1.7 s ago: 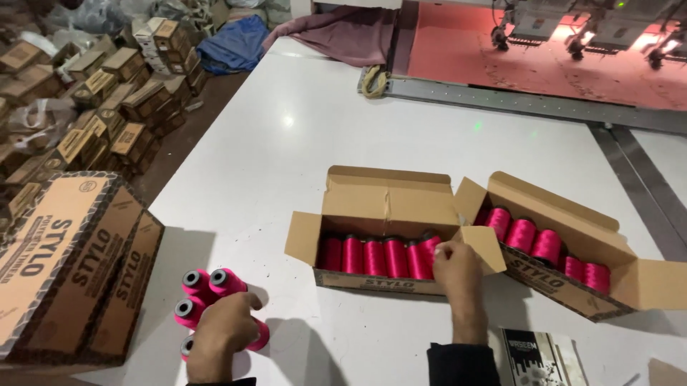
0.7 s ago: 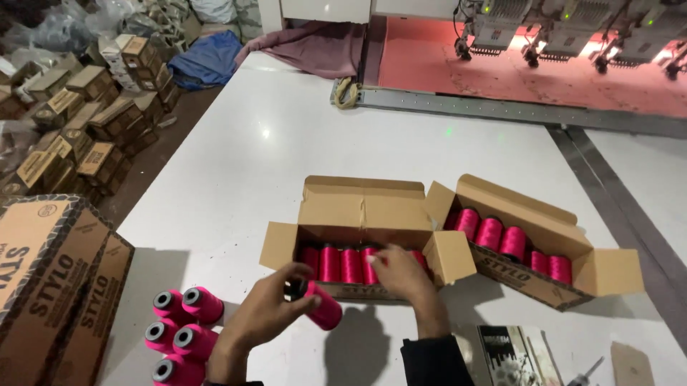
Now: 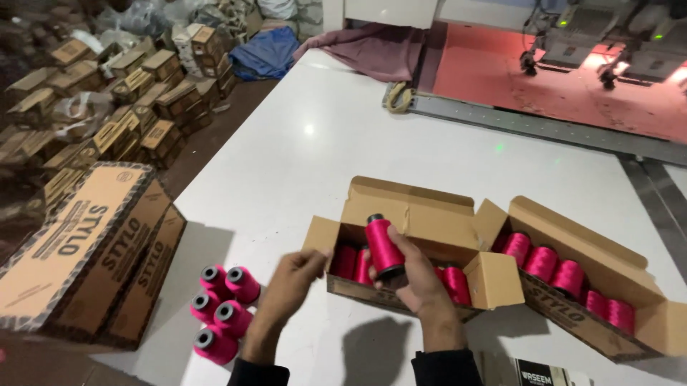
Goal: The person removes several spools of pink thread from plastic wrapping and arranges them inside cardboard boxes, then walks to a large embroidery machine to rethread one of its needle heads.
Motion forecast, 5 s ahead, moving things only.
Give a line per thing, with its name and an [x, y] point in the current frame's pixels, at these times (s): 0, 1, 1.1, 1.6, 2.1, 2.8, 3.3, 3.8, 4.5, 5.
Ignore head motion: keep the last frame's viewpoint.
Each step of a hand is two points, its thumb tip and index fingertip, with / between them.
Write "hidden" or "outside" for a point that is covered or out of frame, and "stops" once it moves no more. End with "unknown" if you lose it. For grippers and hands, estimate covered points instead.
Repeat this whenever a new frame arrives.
pink thread spool: [384, 249] [388, 251] [380, 250] [344, 253] [343, 255] [346, 255] stops
pink thread spool: [243, 285] [243, 285] [243, 285] [242, 283] [246, 278] [346, 247] [386, 247] [367, 260] [363, 260] [373, 263]
pink thread spool: [215, 281] [215, 281] [215, 281] [215, 281] [215, 281] [215, 281] [215, 281] [215, 281] [219, 281] [270, 278]
left hand: [330, 253]/[318, 279] [335, 291]/[346, 293] [332, 286]/[342, 291] [244, 290]/[237, 268] [254, 279]/[244, 265] [355, 234]/[332, 224] [319, 240]/[329, 254] [307, 252]/[305, 281] [236, 288]/[218, 265] [281, 280]/[273, 266]
right hand: [389, 227]/[368, 235] [393, 232]/[370, 237] [385, 231]/[362, 236] [351, 262]/[353, 251] [352, 262]/[352, 252] [346, 250]/[340, 221] [398, 224]/[374, 235] [368, 265]/[380, 247] [359, 255]/[362, 243] [331, 284]/[338, 243]

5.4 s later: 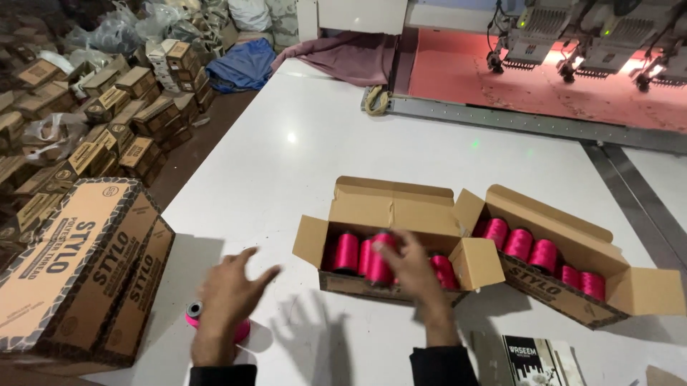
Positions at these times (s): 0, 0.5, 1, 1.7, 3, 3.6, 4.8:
pink thread spool: [382, 258] [389, 260] [378, 257] [395, 255] stops
pink thread spool: [196, 313] [209, 298] [285, 265] [358, 259] [442, 244] [406, 262] [412, 262]
pink thread spool: [240, 329] [240, 329] [240, 329] [240, 329] [240, 329] [246, 319] [389, 308]
pink thread spool: [213, 350] [213, 350] [213, 350] [213, 350] [213, 350] [233, 345] [360, 314]
left hand: [279, 265]/[256, 249] [209, 306]/[213, 287] [270, 261]/[265, 251] [335, 237]/[337, 230] [356, 263]/[353, 248] [241, 343]/[244, 304] [353, 320]/[358, 315]
right hand: [377, 244]/[387, 232] [394, 268]/[392, 250] [385, 262]/[385, 252] [350, 280]/[350, 237] [434, 237]/[434, 233] [414, 266]/[407, 261] [382, 331]/[366, 303]

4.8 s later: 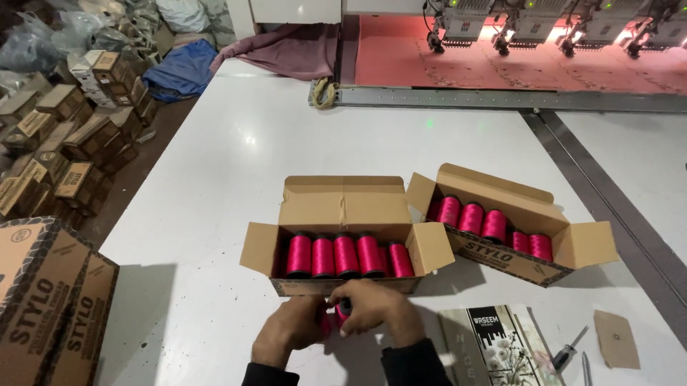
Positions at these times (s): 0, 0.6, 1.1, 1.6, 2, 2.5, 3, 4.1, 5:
pink thread spool: [342, 313] [345, 313] [397, 266] [390, 256] [395, 258] [395, 258] [391, 239] [387, 246] [378, 242]
pink thread spool: [321, 321] [322, 323] [316, 281] [320, 278] [315, 285] [320, 287] [327, 287] [365, 260] [400, 236]
left hand: [321, 325]/[325, 318] [317, 337]/[327, 322] [319, 287]/[315, 274] [327, 282]/[320, 264] [321, 288]/[316, 274] [326, 288]/[323, 273] [331, 287]/[327, 269] [370, 245]/[352, 234] [384, 270]/[379, 259]
right hand: [347, 332]/[330, 306] [355, 322]/[332, 308] [400, 260]/[402, 246] [387, 273]/[395, 275] [405, 249]/[418, 262] [395, 248]/[402, 251] [392, 256]/[397, 256] [373, 244]/[376, 228] [388, 247]/[401, 251]

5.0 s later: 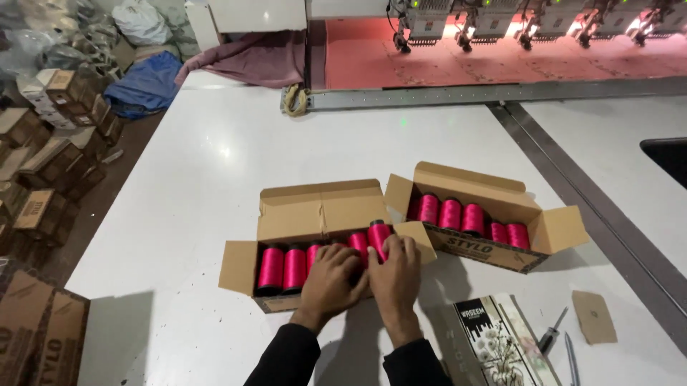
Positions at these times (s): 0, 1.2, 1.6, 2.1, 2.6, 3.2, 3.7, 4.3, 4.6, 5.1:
pink thread spool: [360, 247] [362, 260] [362, 260] hidden hidden hidden hidden hidden hidden hidden
pink thread spool: [380, 240] [383, 269] [383, 269] hidden hidden hidden hidden hidden hidden hidden
STYLO cardboard thread box: [472, 229] [472, 229] [472, 229] [472, 229] [472, 229] [472, 229] [471, 226] [468, 250] stops
pink thread spool: [428, 209] [428, 209] [428, 209] [428, 209] [428, 209] [428, 209] [428, 209] [428, 209] [428, 209] [452, 242]
pink thread spool: [451, 213] [451, 213] [451, 213] [451, 213] [451, 213] [451, 213] [451, 213] [451, 213] [451, 213] [488, 232]
pink thread spool: [473, 219] [473, 219] [473, 219] [473, 219] [473, 219] [473, 219] [473, 219] [473, 219] [489, 238] [523, 229]
left hand: [368, 275]/[362, 264] [294, 264]/[287, 252] [280, 261]/[271, 243] [273, 276]/[239, 233] [285, 294]/[282, 272] [298, 314]/[282, 282] [362, 308]/[343, 264] [383, 286]/[370, 262] [431, 265]/[424, 247] [452, 232]/[417, 233]
right hand: [370, 250]/[383, 254] [401, 251]/[423, 236] [380, 242]/[387, 231] [405, 236]/[383, 236] [389, 282]/[381, 264] [375, 296]/[375, 270] [454, 249]/[456, 227] [490, 264]/[483, 262] [468, 236]/[483, 230] [460, 217]/[468, 225]

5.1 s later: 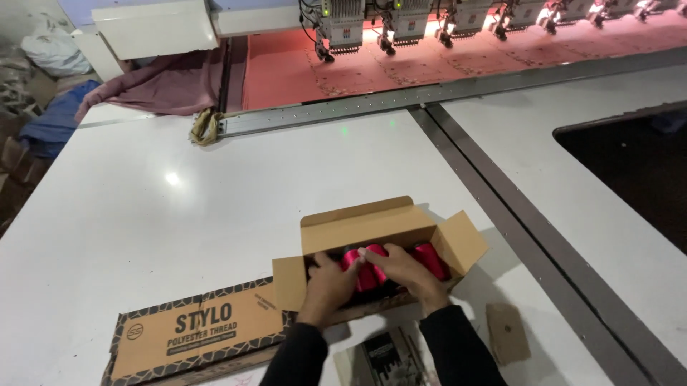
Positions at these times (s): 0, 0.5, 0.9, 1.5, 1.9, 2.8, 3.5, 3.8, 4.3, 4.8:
pink thread spool: [357, 270] [278, 247] [254, 266] [260, 275] [266, 274] [271, 272] [307, 269] [302, 268] [325, 265] [356, 279]
pink thread spool: [377, 264] [302, 259] [281, 270] [287, 274] [294, 272] [298, 271] [353, 257] [349, 279] [337, 275] [327, 272]
pink thread spool: [399, 263] [408, 248] [384, 262] [405, 262] [418, 259] [369, 261] [325, 287] stops
left hand: [359, 259]/[329, 261] [272, 227]/[287, 227] [244, 249]/[261, 241] [248, 261]/[270, 245] [254, 256]/[278, 243] [259, 252]/[283, 239] [320, 245]/[317, 241] [300, 244]/[303, 249] [319, 245]/[325, 243] [336, 284]/[341, 252]
right hand: [349, 249]/[374, 249] [382, 235]/[377, 247] [365, 251]/[358, 255] [387, 249]/[380, 250] [395, 238]/[391, 252] [355, 250]/[359, 240] [334, 263]/[347, 246] [343, 282]/[345, 264] [351, 257]/[338, 280] [365, 282]/[357, 261]

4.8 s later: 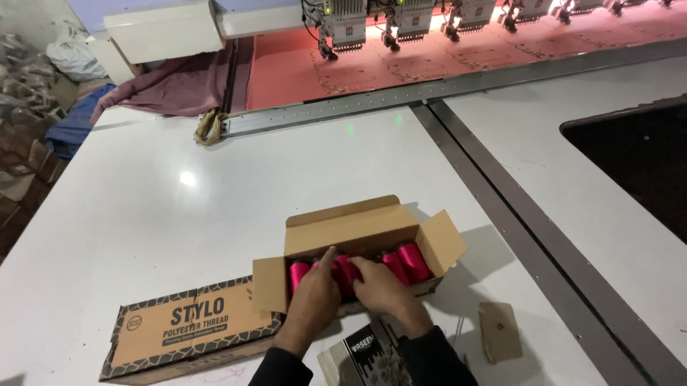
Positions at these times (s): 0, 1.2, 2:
left hand: [327, 279]/[333, 248] [330, 328]/[294, 283] outside
right hand: [354, 277]/[348, 257] [402, 307]/[429, 263] outside

